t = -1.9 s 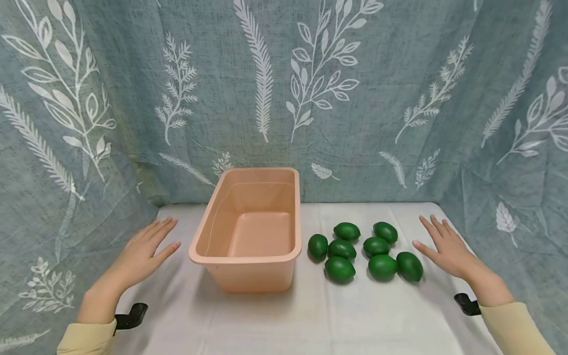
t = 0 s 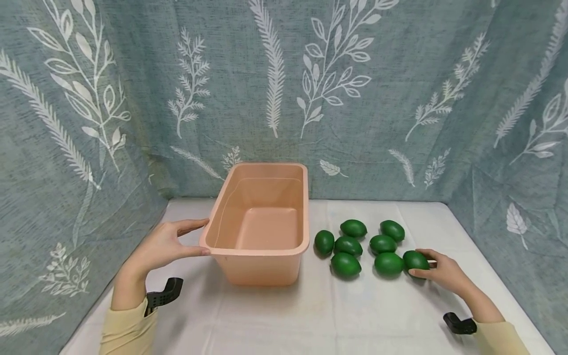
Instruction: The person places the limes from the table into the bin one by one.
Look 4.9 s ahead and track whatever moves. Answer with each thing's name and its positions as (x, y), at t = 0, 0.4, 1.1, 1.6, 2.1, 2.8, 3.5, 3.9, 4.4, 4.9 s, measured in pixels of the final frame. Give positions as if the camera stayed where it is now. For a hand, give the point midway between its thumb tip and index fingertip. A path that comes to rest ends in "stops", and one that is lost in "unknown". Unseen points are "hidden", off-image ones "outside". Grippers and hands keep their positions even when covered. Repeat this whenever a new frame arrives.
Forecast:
green lime: (415, 262) (415, 258) (402, 233) (387, 217) (366, 201) (319, 189) (277, 195) (251, 230) stops
right hand: (397, 257) (397, 253) (385, 228) (370, 212) (350, 197) (307, 185) (270, 190) (272, 189) (310, 198) (343, 218)

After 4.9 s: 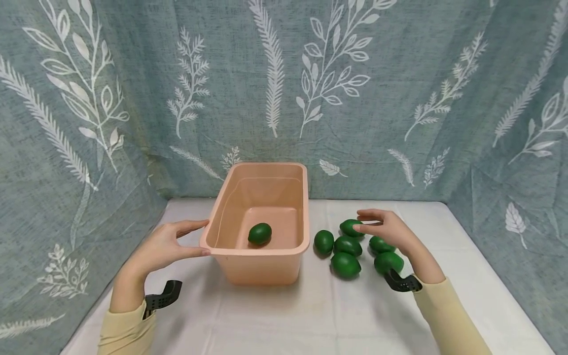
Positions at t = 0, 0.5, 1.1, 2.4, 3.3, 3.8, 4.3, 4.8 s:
green lime: (388, 263) (388, 263) (388, 263) (387, 266) (369, 235) (350, 218) (330, 203) (302, 195)
right hand: (343, 218) (365, 237) (377, 253) (373, 261) (354, 232) (336, 214) (316, 201) (290, 193)

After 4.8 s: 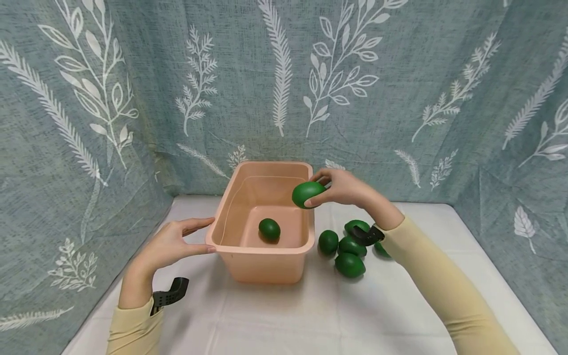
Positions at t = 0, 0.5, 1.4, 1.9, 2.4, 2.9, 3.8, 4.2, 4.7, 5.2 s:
green lime: (309, 194) (283, 196) (266, 212) stops
green lime: (350, 265) (350, 265) (350, 265) (350, 265) (350, 265) (350, 265) (350, 265) (353, 263) (355, 251) (351, 230)
right hand: (296, 192) (272, 192) (305, 197) (327, 219) (339, 241) (341, 257) (337, 260) (339, 259) (343, 248) (337, 227)

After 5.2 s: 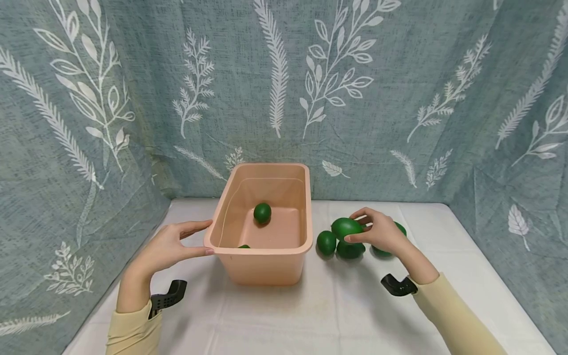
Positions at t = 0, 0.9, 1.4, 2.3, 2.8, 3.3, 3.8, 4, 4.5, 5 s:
green lime: (348, 230) (321, 202) (303, 194) (247, 235) stops
right hand: (335, 227) (308, 199) (293, 192) (268, 190) (288, 192) (316, 203) (333, 219) (336, 226) (338, 236) (336, 246)

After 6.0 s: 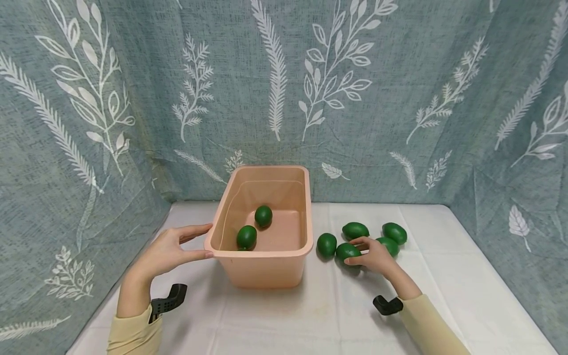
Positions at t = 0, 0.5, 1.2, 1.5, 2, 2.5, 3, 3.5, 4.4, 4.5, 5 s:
green lime: (349, 254) (351, 245) (347, 224) (345, 213) (339, 202) (324, 196) (301, 195) (279, 204) hidden hidden hidden
right hand: (334, 249) (335, 240) (332, 220) (331, 210) (324, 199) (309, 192) (288, 192) (268, 196) (317, 203) (324, 205) (348, 217)

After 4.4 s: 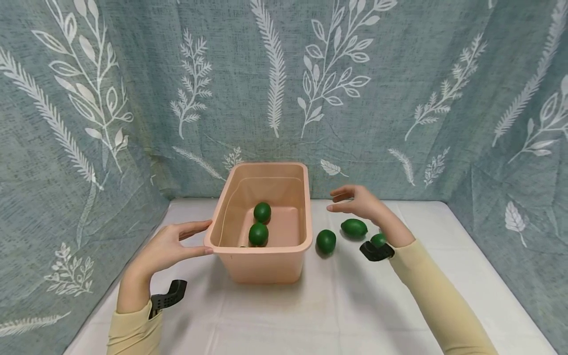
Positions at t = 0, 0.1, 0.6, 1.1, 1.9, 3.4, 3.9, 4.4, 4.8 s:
green lime: (379, 242) (379, 242) (379, 242) (379, 242) (384, 243) (375, 227) (366, 211) (350, 192) (329, 184)
right hand: (316, 200) (322, 202) (346, 213) (361, 225) (369, 240) (356, 223) (349, 208) (334, 191) (313, 183)

